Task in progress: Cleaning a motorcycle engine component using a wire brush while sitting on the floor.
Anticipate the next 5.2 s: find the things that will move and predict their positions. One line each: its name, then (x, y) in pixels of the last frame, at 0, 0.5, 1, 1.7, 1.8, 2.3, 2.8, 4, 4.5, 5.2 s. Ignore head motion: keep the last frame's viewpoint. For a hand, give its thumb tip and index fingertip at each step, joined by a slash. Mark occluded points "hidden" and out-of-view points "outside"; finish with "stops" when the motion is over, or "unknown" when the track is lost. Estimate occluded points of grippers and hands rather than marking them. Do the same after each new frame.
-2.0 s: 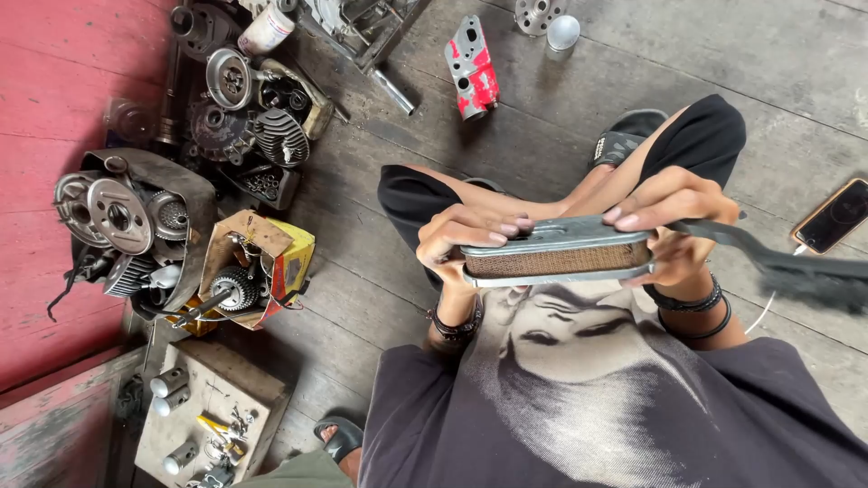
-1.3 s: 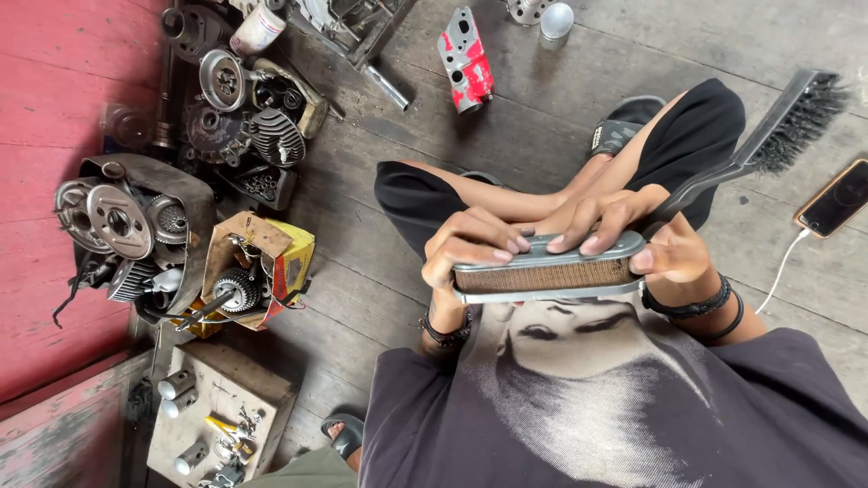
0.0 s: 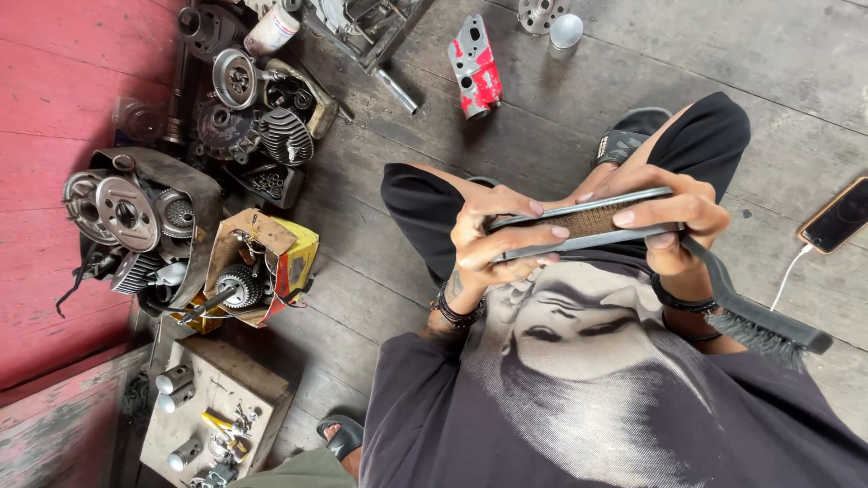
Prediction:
oval metal air filter: (583, 225) (571, 182) (571, 176) (526, 172) (482, 166) (520, 156) (538, 161) (537, 165) (538, 176) (545, 179)
long-handled wire brush: (719, 282) (672, 145) (675, 133) (642, 137) (658, 119) (618, 194) (624, 204) (614, 223) (642, 198) (708, 155)
left hand: (563, 253)/(556, 231) (573, 221)/(500, 120) (550, 210)/(529, 174) (494, 197)/(491, 128) (436, 161)/(492, 117) (478, 134)/(529, 98) (496, 130)/(555, 81) (500, 147)/(527, 85) (503, 165)/(546, 117) (514, 145)/(568, 108)
right hand: (660, 245)/(628, 222) (606, 221)/(600, 147) (646, 191)/(624, 152) (654, 183)/(598, 147) (684, 142)/(634, 129) (654, 208)/(625, 202) (626, 209)/(612, 196) (614, 224)/(587, 213) (638, 197)/(627, 188) (707, 159)/(695, 145)

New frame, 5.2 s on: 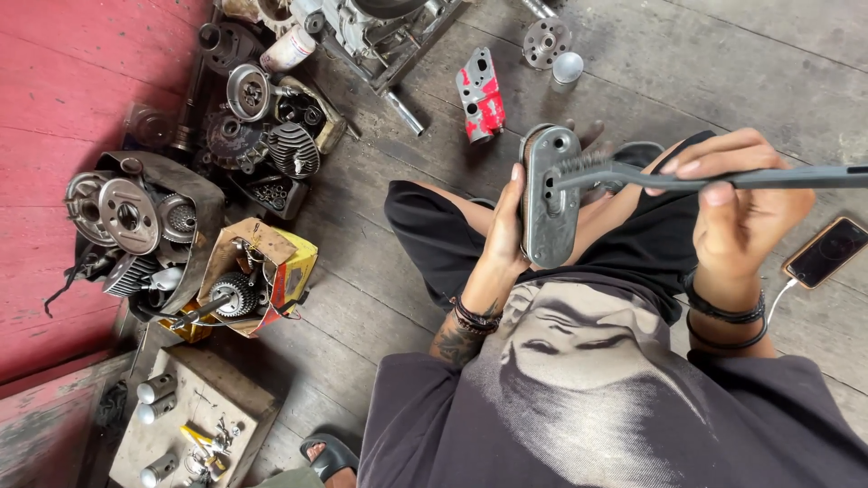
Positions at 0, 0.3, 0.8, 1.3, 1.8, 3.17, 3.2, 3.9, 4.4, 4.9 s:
long-handled wire brush: (705, 180) (696, 167) (702, 185) (710, 202) (703, 216) (696, 177) (692, 190) (662, 187) (652, 167) (643, 170)
left hand: (522, 161)/(574, 132) (520, 168)/(575, 144) (530, 181)/(569, 157) (539, 184)/(576, 152) (534, 177)/(564, 129) (524, 178)/(577, 168) (525, 176)/(586, 173) (517, 164)/(564, 128) (529, 167)/(578, 144) (524, 167)/(571, 154)
right hand: (705, 183)/(694, 170) (683, 158)/(689, 149) (699, 173)/(707, 166) (704, 186)/(701, 181) (678, 200)/(671, 197) (671, 193)/(659, 187) (661, 198)/(656, 199) (647, 196)/(635, 192) (646, 172)/(631, 177) (630, 182)/(618, 184)

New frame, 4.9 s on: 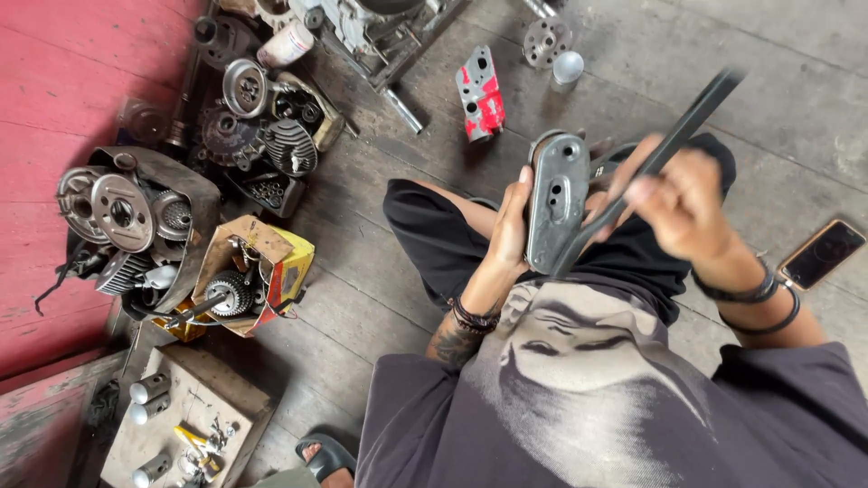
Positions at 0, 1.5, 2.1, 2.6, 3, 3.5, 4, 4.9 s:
long-handled wire brush: (643, 174) (613, 188) (608, 184) (622, 180) (643, 177) (660, 148) (648, 148) (682, 94)
left hand: (523, 171)/(571, 157) (516, 160)/(565, 134) (516, 159)/(565, 138) (520, 153)/(583, 137) (526, 155)/(583, 140) (547, 169)/(577, 148) (560, 185)/(564, 142) (567, 190)/(574, 139)
right hand: (630, 186)/(618, 188) (601, 202)/(593, 201) (598, 194)/(594, 198) (611, 191)/(605, 194) (632, 185)/(622, 189) (649, 147)/(637, 153) (632, 158)/(621, 160) (670, 88)/(663, 89)

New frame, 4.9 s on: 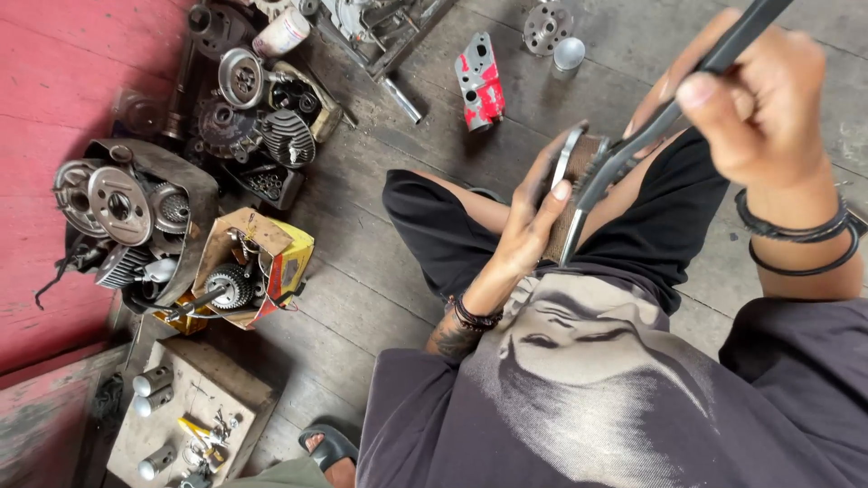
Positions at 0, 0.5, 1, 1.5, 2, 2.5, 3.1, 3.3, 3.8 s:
oval metal air filter: (571, 194) (549, 201) (556, 203) (584, 206) (593, 240) (637, 229) (639, 203) (595, 171) (604, 197)
long-handled wire brush: (692, 84) (726, 34) (733, 200) (721, 226) (734, 250) (742, 229) (753, 219) (701, 248) (719, 170)
left hand: (571, 184)/(578, 132) (521, 174)/(555, 152) (532, 159)/(591, 156) (565, 163)/(608, 166) (576, 183)/(629, 216) (629, 175)/(676, 161) (634, 163)/(663, 125) (569, 141)/(577, 118) (599, 154)/(638, 117)
right hand: (680, 77)/(673, 80) (766, 2)/outside (762, 197)/(774, 182) (713, 264)/(744, 234) (731, 286)/(744, 265) (737, 259)/(760, 237) (732, 221)/(763, 211) (697, 258)/(708, 248) (716, 171)/(732, 161)

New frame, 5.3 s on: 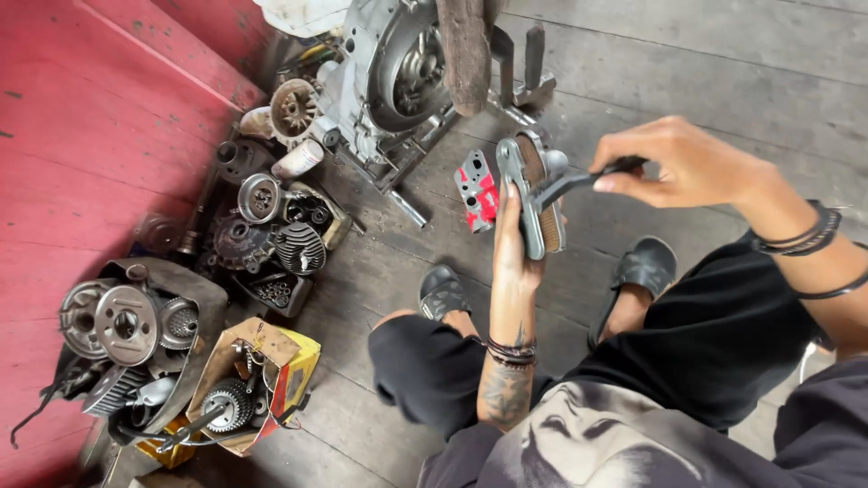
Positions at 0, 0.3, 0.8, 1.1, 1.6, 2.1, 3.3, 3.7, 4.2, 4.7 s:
oval metal air filter: (530, 195) (535, 154) (570, 137) (570, 137) (552, 147) (521, 158) (501, 188) (523, 225) (534, 207) (538, 210)
long-handled wire brush: (597, 176) (609, 180) (634, 143) (633, 140) (636, 101) (603, 111) (559, 150) (557, 233) (610, 209) (576, 210)
left hand: (511, 190)/(529, 173) (514, 138)/(540, 140) (553, 116)/(576, 123) (555, 110)/(586, 112) (536, 120)/(556, 128) (505, 134)/(517, 125) (490, 162)/(503, 155) (520, 202)/(539, 193) (527, 181)/(543, 204) (531, 184)/(546, 215)
right hand: (605, 189)/(606, 178) (609, 196)/(612, 189) (643, 149)/(646, 141) (635, 152)/(640, 146) (644, 105)/(645, 99) (601, 119)/(601, 115) (573, 151)/(574, 142) (583, 215)/(590, 210) (630, 199)/(616, 196) (597, 202)/(595, 200)

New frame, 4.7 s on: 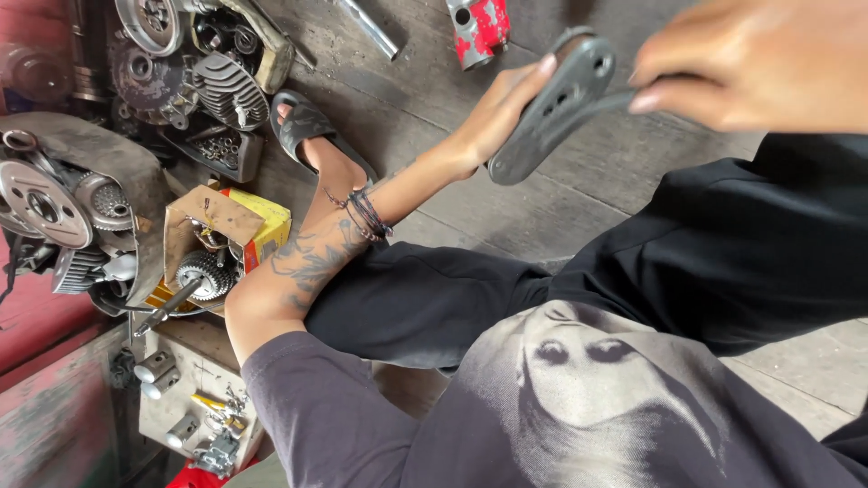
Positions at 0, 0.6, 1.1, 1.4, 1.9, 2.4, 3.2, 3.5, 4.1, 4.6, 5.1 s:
oval metal air filter: (553, 108) (561, 112) (545, 73) (543, 89) (540, 70) (525, 62) (541, 86) (545, 89) (548, 87) (552, 89) (567, 99)
long-handled wire brush: (617, 102) (635, 94) (618, 64) (602, 94) (582, 109) (616, 68) (612, 113) (638, 74) (627, 37) (644, 7) hidden
left hand: (545, 66)/(565, 108) (550, 59)/(569, 99) (516, 35)/(561, 48) (508, 42)/(556, 47) (498, 31)/(537, 23) (491, 20)/(550, 33) (505, 30)/(541, 79) (519, 39)/(547, 95) (516, 44)/(557, 61) (522, 48)/(549, 83) (542, 68)/(586, 56)
right hand: (657, 88)/(655, 83) (665, 81)/(668, 78) (675, 71)/(655, 50) (636, 59)/(638, 62) (610, 96)/(620, 88) (625, 90)/(633, 84) (637, 98)/(645, 86) (664, 68)/(679, 31) (663, 5)/(702, 31) (695, 4)/(708, 21) unknown

